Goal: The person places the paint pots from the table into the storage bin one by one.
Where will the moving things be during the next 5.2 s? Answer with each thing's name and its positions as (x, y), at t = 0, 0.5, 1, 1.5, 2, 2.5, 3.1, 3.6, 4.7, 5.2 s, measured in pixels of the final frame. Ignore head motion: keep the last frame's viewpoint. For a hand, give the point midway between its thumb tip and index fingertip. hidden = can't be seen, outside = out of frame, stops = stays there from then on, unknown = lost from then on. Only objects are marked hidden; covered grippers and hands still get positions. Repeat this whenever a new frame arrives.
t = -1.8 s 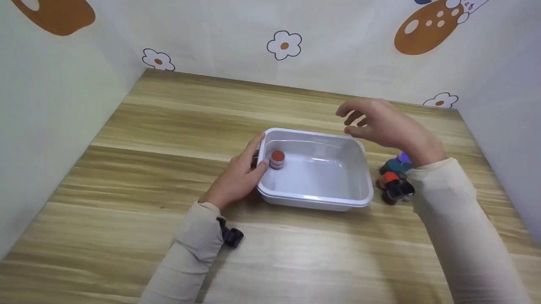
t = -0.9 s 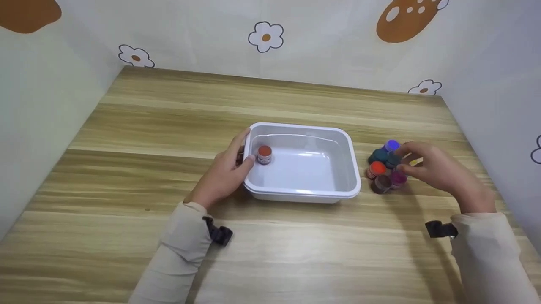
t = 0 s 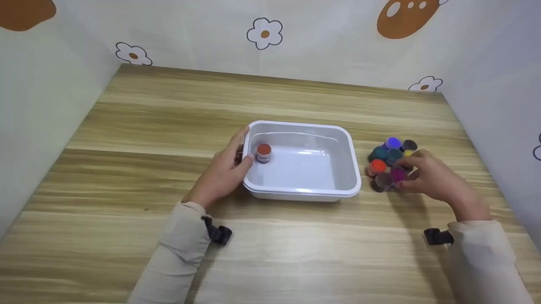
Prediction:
magenta paint pot: (397, 177) (399, 174) (396, 150) (335, 129) (297, 127) (284, 139) (281, 149) (279, 153) stops
right hand: (392, 182) (394, 180) (392, 155) (333, 135) (296, 133) (281, 145) (280, 155) (279, 156) (342, 133) (394, 156)

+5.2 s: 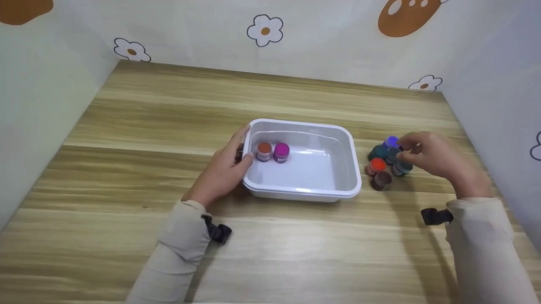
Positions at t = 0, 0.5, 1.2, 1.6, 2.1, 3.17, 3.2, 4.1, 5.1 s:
dark green paint pot: (402, 167) (402, 166) (402, 166) (402, 166) (405, 145) (316, 145) (315, 146) (299, 154) (300, 154)
right hand: (394, 155) (399, 167) (398, 168) (397, 167) (399, 147) (312, 148) (311, 149) (295, 158) (370, 126)

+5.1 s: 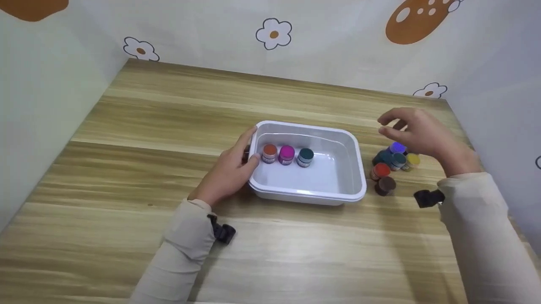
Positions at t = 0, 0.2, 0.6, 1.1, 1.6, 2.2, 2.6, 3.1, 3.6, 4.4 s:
yellow paint pot: (411, 161) (411, 161) (411, 161) (411, 160) (413, 162) (412, 141) (373, 129) (333, 146) (324, 157) (323, 158)
right hand: (375, 131) (403, 141) (410, 160) (405, 162) (409, 165) (408, 146) (372, 133) (329, 150) (317, 162) (329, 144)

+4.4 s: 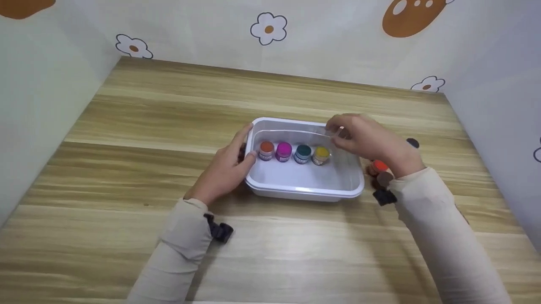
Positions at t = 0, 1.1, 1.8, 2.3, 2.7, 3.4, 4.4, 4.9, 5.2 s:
black paint pot: (412, 144) (409, 146) (416, 144) (398, 130) (367, 129) (302, 157) (266, 165) stops
right hand: (327, 140) (406, 145) (412, 144) (395, 130) (364, 130) (302, 160) (262, 166) (269, 163) (296, 148)

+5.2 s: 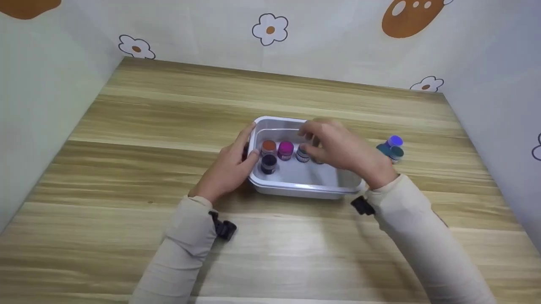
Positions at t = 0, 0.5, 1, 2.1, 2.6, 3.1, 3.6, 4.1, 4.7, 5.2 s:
teal paint pot: (396, 155) (395, 155) (395, 155) (399, 151) (388, 137) (336, 143) (298, 157) (290, 163) stops
right hand: (298, 146) (377, 134) (393, 153) (395, 153) (385, 138) (333, 146) (294, 162) (286, 165) (283, 164) (316, 140)

